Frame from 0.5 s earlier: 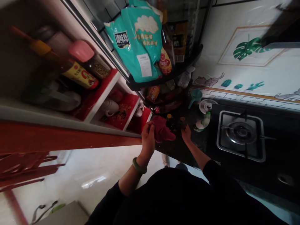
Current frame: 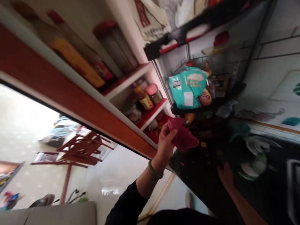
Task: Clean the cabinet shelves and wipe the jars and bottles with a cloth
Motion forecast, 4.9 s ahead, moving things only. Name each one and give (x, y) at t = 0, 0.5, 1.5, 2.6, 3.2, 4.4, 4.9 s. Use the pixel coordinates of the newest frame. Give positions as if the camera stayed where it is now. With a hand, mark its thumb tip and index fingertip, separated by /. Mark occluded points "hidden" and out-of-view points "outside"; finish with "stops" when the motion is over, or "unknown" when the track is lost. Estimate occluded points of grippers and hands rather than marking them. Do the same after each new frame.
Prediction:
pink-red cloth: (182, 134) (124, 98) (97, 60) hidden (210, 176) (137, 113) (81, 44)
large clear jar with red lid: (116, 49) (116, 49) hidden (208, 166) (226, 182) (225, 203) hidden
left hand: (176, 127)/(173, 122) (121, 95)/(112, 95) (103, 63)/(98, 62) unknown

